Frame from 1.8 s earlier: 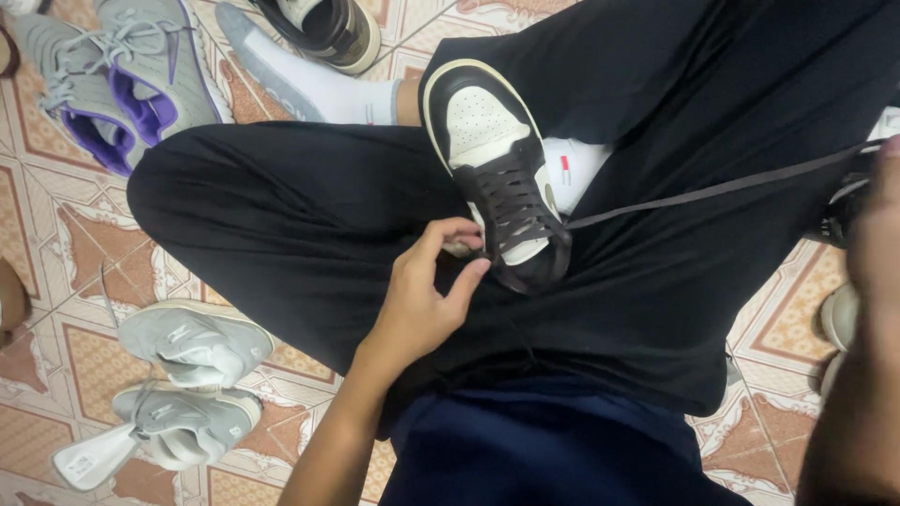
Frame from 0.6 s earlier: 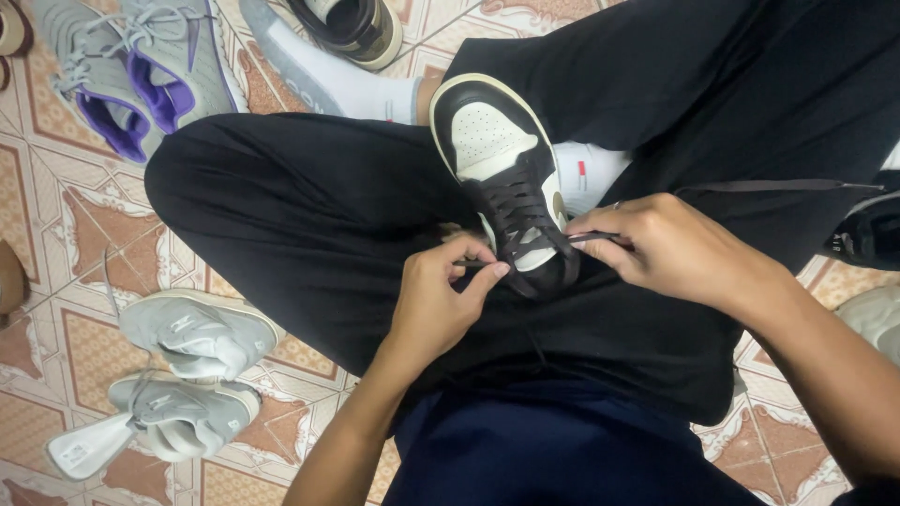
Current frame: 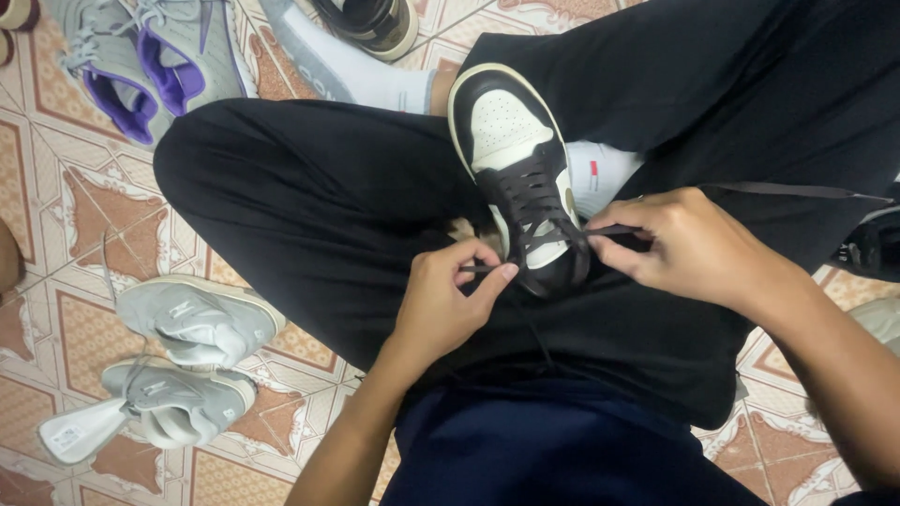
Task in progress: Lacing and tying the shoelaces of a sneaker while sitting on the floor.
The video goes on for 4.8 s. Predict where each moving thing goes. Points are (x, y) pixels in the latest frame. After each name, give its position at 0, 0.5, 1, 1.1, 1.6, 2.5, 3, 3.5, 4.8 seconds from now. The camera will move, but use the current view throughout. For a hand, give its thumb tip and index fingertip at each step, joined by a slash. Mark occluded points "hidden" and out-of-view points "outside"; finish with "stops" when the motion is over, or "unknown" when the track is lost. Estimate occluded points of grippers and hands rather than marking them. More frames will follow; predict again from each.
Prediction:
dark flat shoelace: (539, 225) (543, 212) (541, 207) (541, 208) (543, 205) (544, 214) stops
left hand: (509, 271)/(498, 272) (531, 252)/(528, 232) (533, 240)/(530, 230) (533, 241)/(532, 230) (535, 237)/(532, 230) (519, 246)/(514, 241) (519, 244)/(519, 240) (514, 242)/(519, 239) (505, 246)/(506, 244)
right hand: (605, 251)/(595, 230) (576, 230)/(571, 207) (556, 219)/(570, 224) (558, 219)/(569, 228) (568, 211)/(580, 225) (585, 231)/(578, 220) (570, 221)/(575, 213) (575, 223)/(584, 228) (582, 224)/(585, 228)

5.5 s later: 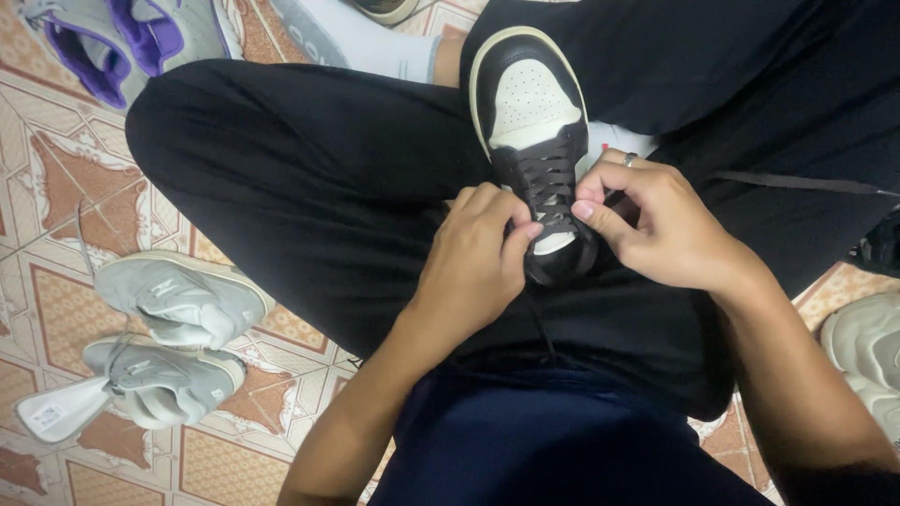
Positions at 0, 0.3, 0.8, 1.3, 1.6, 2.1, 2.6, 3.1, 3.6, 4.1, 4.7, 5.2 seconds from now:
black and white sneaker: (536, 152) (536, 154) (542, 147) (535, 145) (533, 149) (539, 150) (540, 155) (535, 161) (536, 157) (533, 162) (529, 175) (544, 175)
dark flat shoelace: (551, 202) (550, 206) (553, 204) (551, 201) (550, 204) (554, 216) (552, 218) (549, 220) (551, 214) (548, 216) (549, 208) (532, 211)
left hand: (532, 229)/(525, 231) (517, 238)/(518, 238) (522, 245)/(509, 231) (529, 255)/(517, 226) (508, 248)/(504, 216) (486, 263)/(486, 247) (473, 263)/(473, 242) (457, 265)/(464, 236) (457, 304)/(452, 314) (441, 416)/(429, 402) (561, 404)/(538, 393) (894, 319)/(846, 280)
right hand: (580, 215)/(589, 213) (587, 214)/(590, 217) (592, 225)/(606, 201) (603, 223)/(603, 207) (608, 226)/(608, 227) (641, 241)/(632, 235) (647, 240)/(648, 240) (671, 241)/(664, 234) (677, 251)/(681, 243) (743, 252)/(762, 267) (792, 373)/(790, 384) (675, 290)/(668, 263)

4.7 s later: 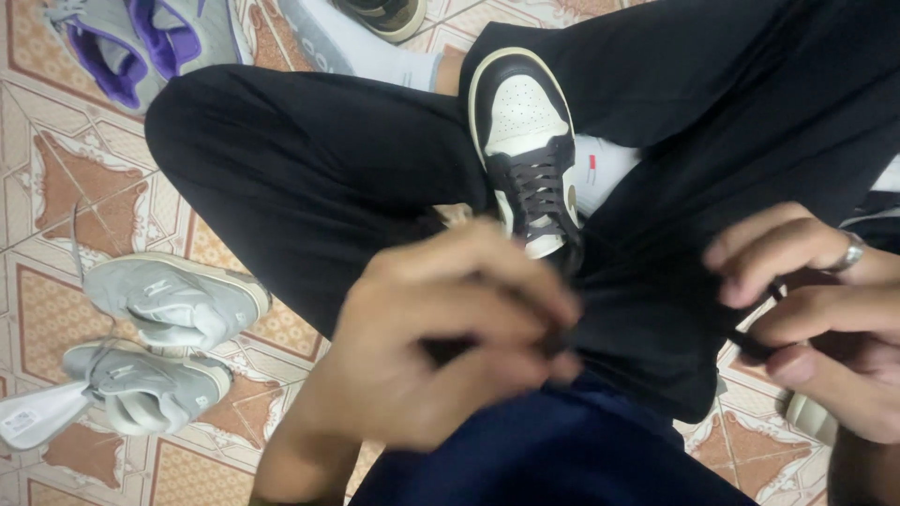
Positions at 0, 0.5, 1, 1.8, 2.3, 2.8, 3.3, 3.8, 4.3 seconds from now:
black and white sneaker: (526, 160) (538, 162) (536, 179) (535, 176) (532, 184) (523, 181) stops
dark flat shoelace: (541, 201) (526, 202) (568, 239) (581, 216) (545, 227) (530, 227) (529, 220) (528, 221) (536, 225)
left hand: (553, 369)/(532, 361) (844, 284)/(806, 258) (605, 274)/(597, 216) (588, 237)/(589, 226) (486, 208)/(507, 219) (482, 218)/(506, 225) (488, 221)/(516, 227) (492, 217)/(520, 225) (504, 219)/(521, 228)
right hand: (765, 359)/(764, 372) (657, 283)/(651, 255) (633, 244)/(634, 251) (615, 228)/(611, 223) (598, 256)/(583, 223) (545, 262)/(540, 256) (528, 224)/(560, 221) (548, 221)/(540, 215) (580, 230)/(571, 224)

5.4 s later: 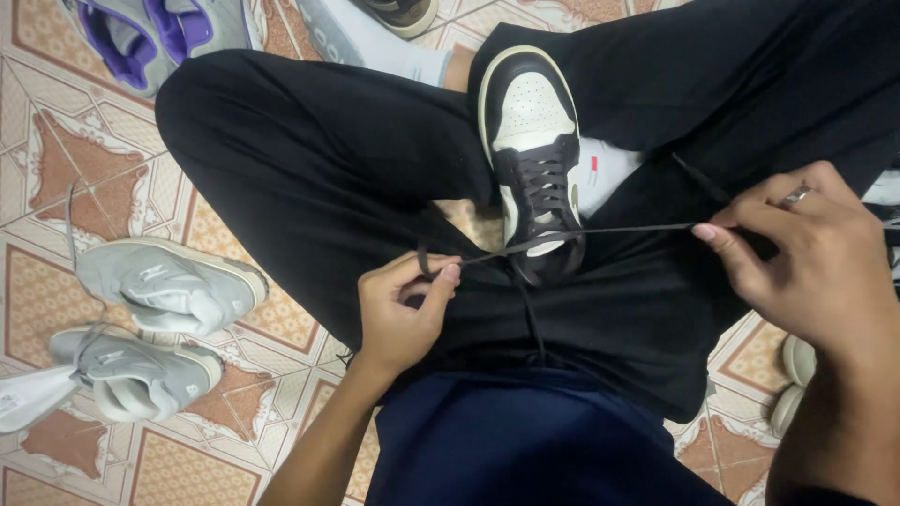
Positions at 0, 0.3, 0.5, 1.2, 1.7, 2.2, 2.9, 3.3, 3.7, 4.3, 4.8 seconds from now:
left hand: (455, 271)/(459, 262) (436, 268)/(434, 280) (413, 250)/(405, 234) (508, 264)/(508, 252) (483, 273)/(491, 270) (447, 273)/(468, 275) (521, 229)/(531, 214) (548, 242)/(542, 218) (541, 239)/(550, 227) (536, 241)/(515, 219) (546, 230)/(544, 219)
right hand: (715, 235)/(726, 224) (718, 217)/(732, 213) (697, 211)/(719, 200) (595, 231)/(581, 210) (629, 245)/(613, 231) (652, 251)/(619, 230) (565, 220)/(575, 189) (561, 224)/(579, 185) (548, 225)/(575, 183) (561, 220)/(587, 195) (555, 231)/(553, 228)

